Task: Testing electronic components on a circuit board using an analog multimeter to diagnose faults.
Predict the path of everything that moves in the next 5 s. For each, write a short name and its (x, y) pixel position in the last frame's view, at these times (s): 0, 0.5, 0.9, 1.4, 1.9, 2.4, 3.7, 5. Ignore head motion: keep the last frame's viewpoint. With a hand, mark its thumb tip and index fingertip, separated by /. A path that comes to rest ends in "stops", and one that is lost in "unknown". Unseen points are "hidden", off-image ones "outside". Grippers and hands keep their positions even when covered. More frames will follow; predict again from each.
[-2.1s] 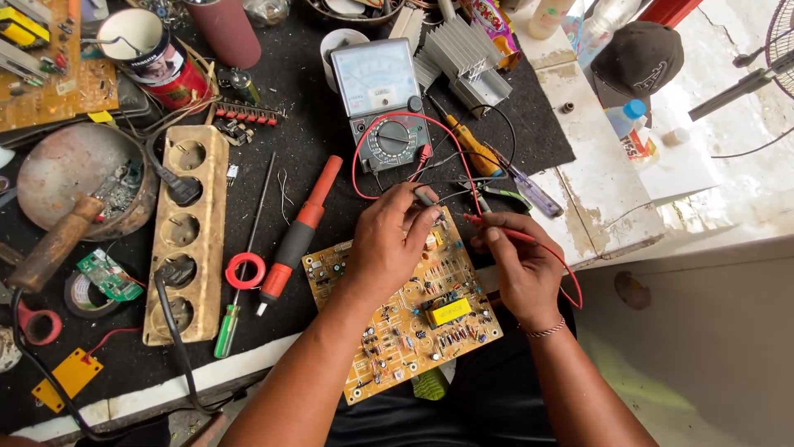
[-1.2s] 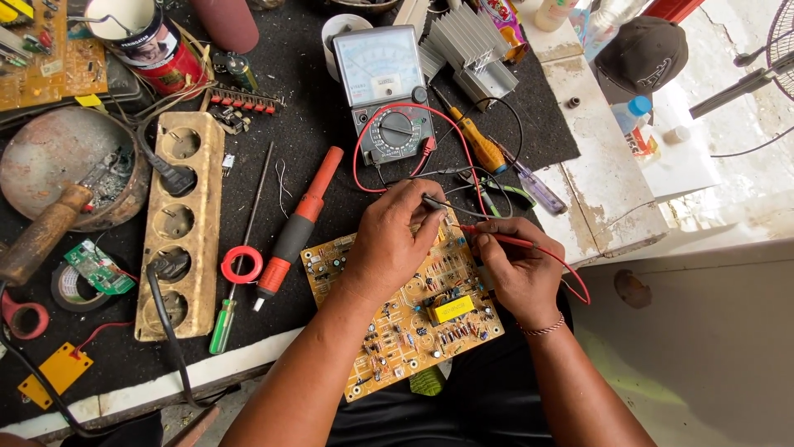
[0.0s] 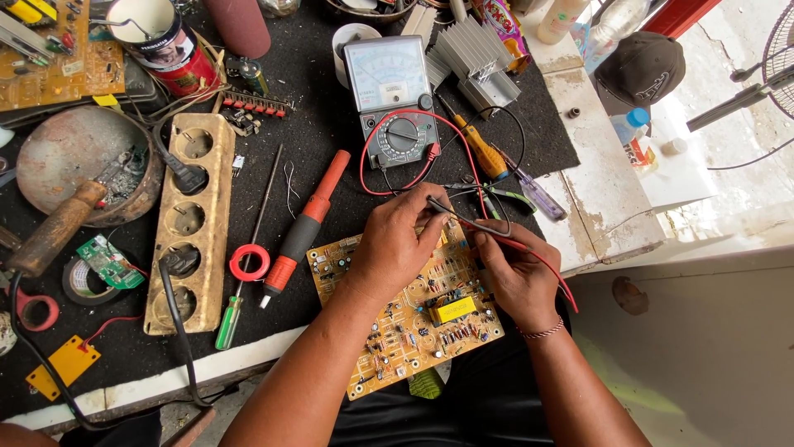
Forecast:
black multimeter probe: (439, 206) (440, 208) (439, 206) (443, 209) (451, 212) (438, 226) (436, 227) (443, 232)
red multimeter probe: (496, 237) (488, 241) (493, 237) (492, 236) (492, 237) (484, 225) (482, 233) (495, 251)
left hand: (445, 213)/(448, 201) (446, 215)/(449, 203) (444, 213)/(449, 201) (456, 226)/(454, 209) (430, 190)/(427, 177) (423, 141)/(437, 148) (436, 149)/(440, 145) (424, 246)/(455, 210)
right hand: (480, 234)/(477, 227) (474, 236)/(467, 225) (485, 234)/(479, 226) (463, 239)/(464, 226) (465, 231)/(471, 221) (458, 235)/(463, 229) (453, 235)/(460, 230) (462, 235)/(465, 225)

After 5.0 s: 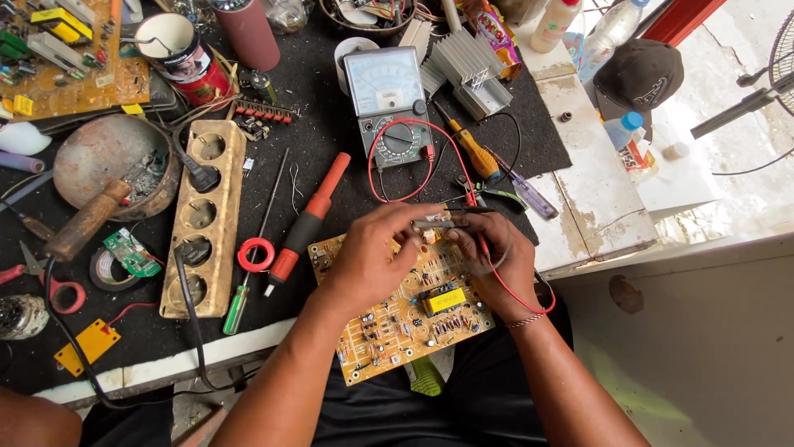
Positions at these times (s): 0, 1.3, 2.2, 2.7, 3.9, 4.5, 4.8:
black multimeter probe: (433, 225) (417, 222) stops
left hand: (415, 237)/(443, 203) (422, 226)/(432, 214) stops
right hand: (451, 228)/(455, 219) (480, 224)/(464, 215) (478, 230)/(471, 229) (476, 231)/(469, 229) (470, 230)/(466, 222) (461, 231)/(453, 223) (461, 232)/(454, 225)

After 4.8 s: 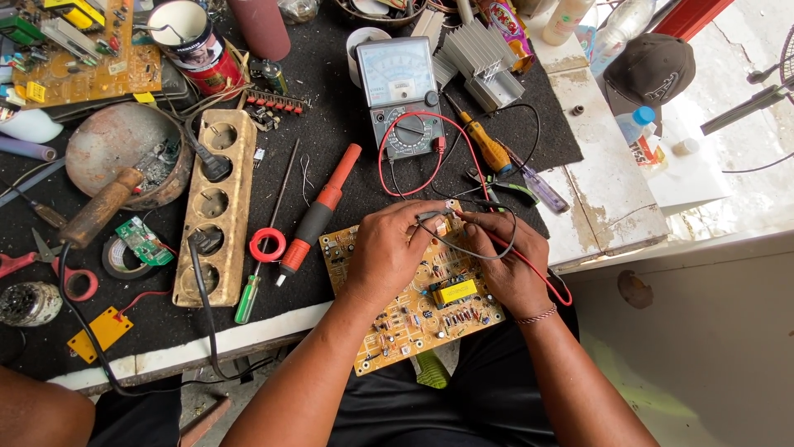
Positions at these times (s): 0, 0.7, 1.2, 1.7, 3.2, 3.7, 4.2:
black multimeter probe: (431, 215) (431, 215) (431, 215) (432, 215) (454, 220) stops
red multimeter probe: (490, 233) (492, 233) (504, 232) (505, 234) (475, 218) stops
left hand: (437, 215)/(446, 203) (437, 215)/(447, 204) (437, 216)/(447, 204) (436, 216)/(446, 204) (436, 231)/(452, 194) (407, 141)/(410, 119) (403, 134)/(420, 134)
right hand: (473, 224)/(466, 217) (475, 222)/(469, 215) (489, 218)/(484, 214) (485, 220)/(482, 217) (459, 219)/(454, 202) (459, 218)/(452, 204) (460, 223)/(451, 210)

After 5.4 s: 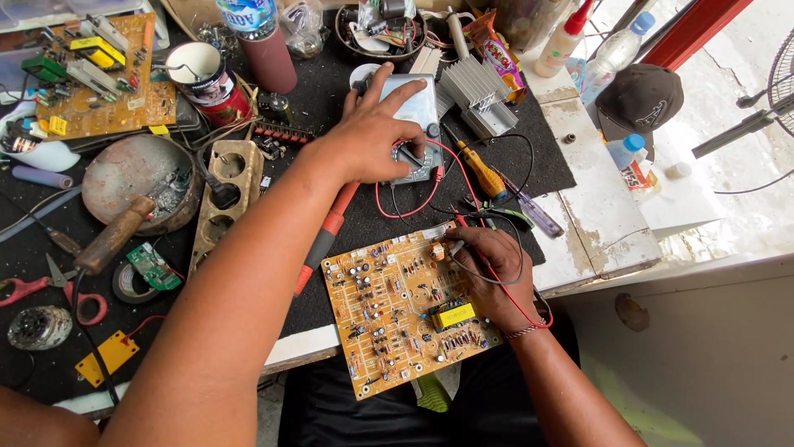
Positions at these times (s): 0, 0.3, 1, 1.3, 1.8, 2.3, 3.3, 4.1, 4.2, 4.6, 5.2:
black multimeter probe: (457, 247) (456, 246) (457, 247) (457, 247) (458, 248) (460, 248) (431, 248) (417, 237) (416, 236) (410, 230) (418, 231)
red multimeter probe: (474, 243) (473, 243) (475, 245) (474, 244) (474, 244) (475, 245) (488, 251) (486, 257) (486, 256) (504, 251) (504, 255)
left hand: (401, 170)/(418, 164) (418, 171)/(407, 161) (421, 168)/(407, 159) (420, 168)/(398, 158) (410, 172)/(398, 150) (396, 175)/(390, 153) (436, 251)/(447, 231) (425, 238)/(431, 232) (425, 238)/(431, 230) (411, 232)/(419, 222) (421, 237)/(431, 226)
right hand: (457, 247)/(449, 236) (456, 245)/(449, 236) (454, 247)/(448, 239) (456, 246)/(447, 238) (456, 246)/(449, 237) (458, 246)/(449, 238) (470, 246)/(462, 218) (477, 249)/(456, 236) (477, 250)/(458, 239) (483, 244)/(472, 238) (484, 254)/(471, 252)

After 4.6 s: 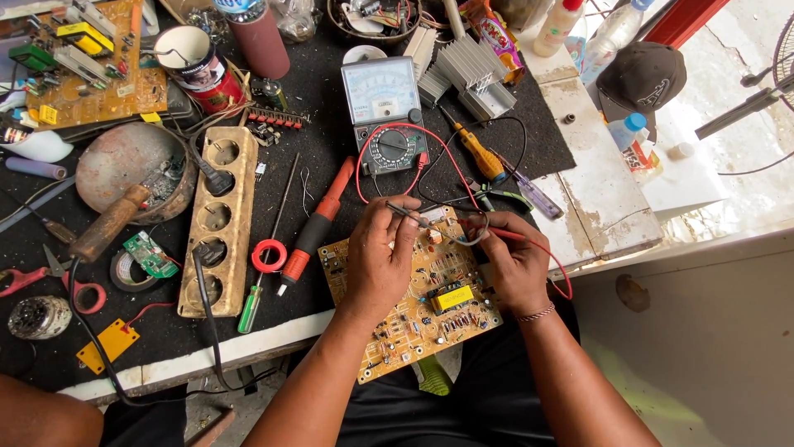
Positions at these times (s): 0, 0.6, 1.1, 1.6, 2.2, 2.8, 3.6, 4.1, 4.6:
black multimeter probe: (407, 214) (415, 215) (416, 217) (413, 223) (411, 254) stops
red multimeter probe: (502, 233) (502, 237) (498, 235) (491, 283) (503, 274) (493, 280) stops
left hand: (408, 215)/(416, 205) (418, 220)/(427, 209) (423, 222)/(429, 190) (422, 230)/(428, 206) (417, 258)/(423, 243) stops
right hand: (481, 226)/(470, 221) (482, 237)/(469, 235) (480, 236)/(470, 233) (474, 274)/(463, 254) (496, 267)/(484, 244) (486, 274)/(479, 273) (476, 274)/(468, 272) stops

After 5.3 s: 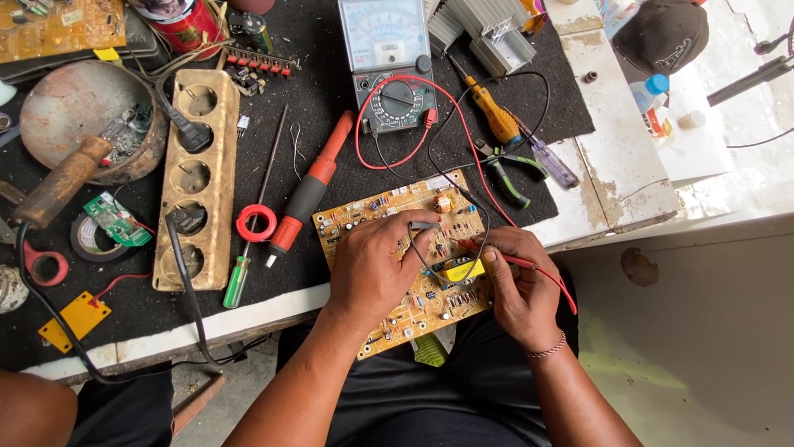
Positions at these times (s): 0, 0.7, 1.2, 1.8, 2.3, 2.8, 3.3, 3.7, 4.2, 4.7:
red multimeter probe: (505, 257) (505, 250) (511, 248) (509, 247) (518, 248) (529, 238) (526, 241) stops
right hand: (488, 248)/(481, 246) (484, 242)/(478, 239) (496, 239)/(487, 237) (494, 239)/(485, 236) (502, 237)/(492, 236) (521, 229)/(507, 228) (512, 231)/(500, 229) (503, 232)/(493, 232) stops

